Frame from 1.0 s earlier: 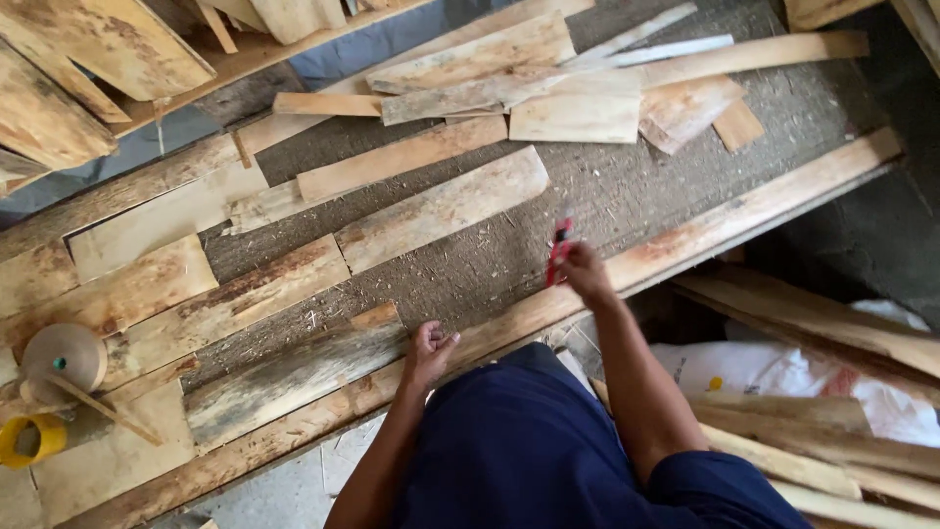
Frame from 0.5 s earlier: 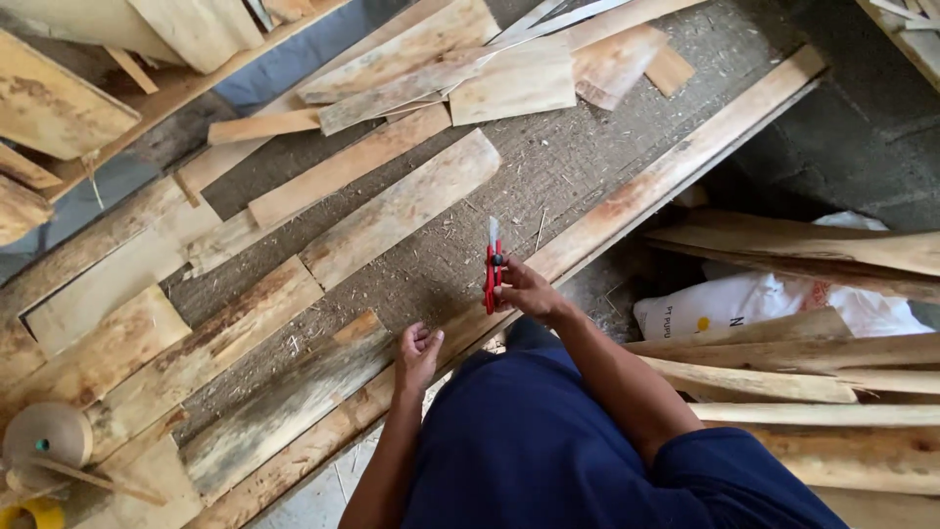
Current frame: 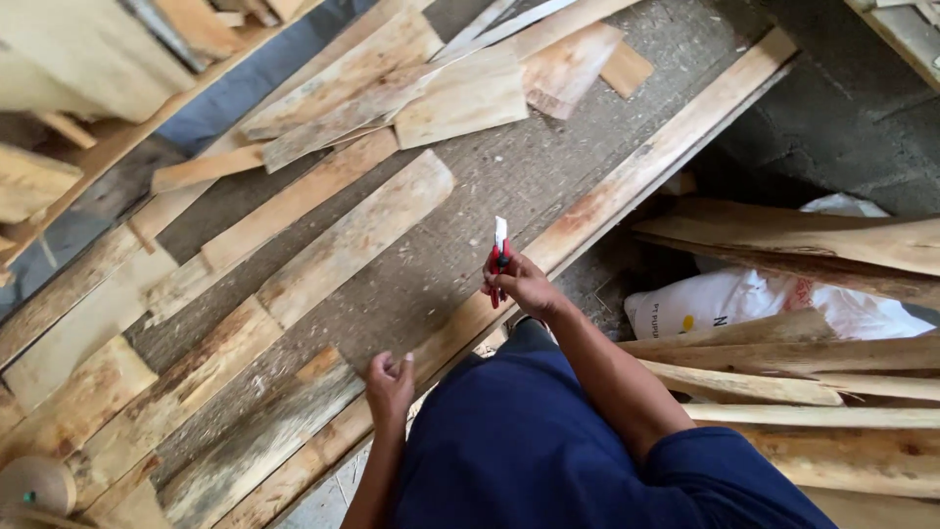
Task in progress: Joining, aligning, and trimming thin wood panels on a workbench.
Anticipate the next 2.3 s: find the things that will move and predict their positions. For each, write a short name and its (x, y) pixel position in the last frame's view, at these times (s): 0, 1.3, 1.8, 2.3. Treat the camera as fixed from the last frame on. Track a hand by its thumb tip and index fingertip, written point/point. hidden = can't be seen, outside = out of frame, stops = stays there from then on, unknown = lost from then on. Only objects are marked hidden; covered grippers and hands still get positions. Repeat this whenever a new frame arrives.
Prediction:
left hand: (410, 355)/(392, 352) (536, 226)/(528, 169) (545, 227)/(535, 168) (545, 205)/(524, 166)

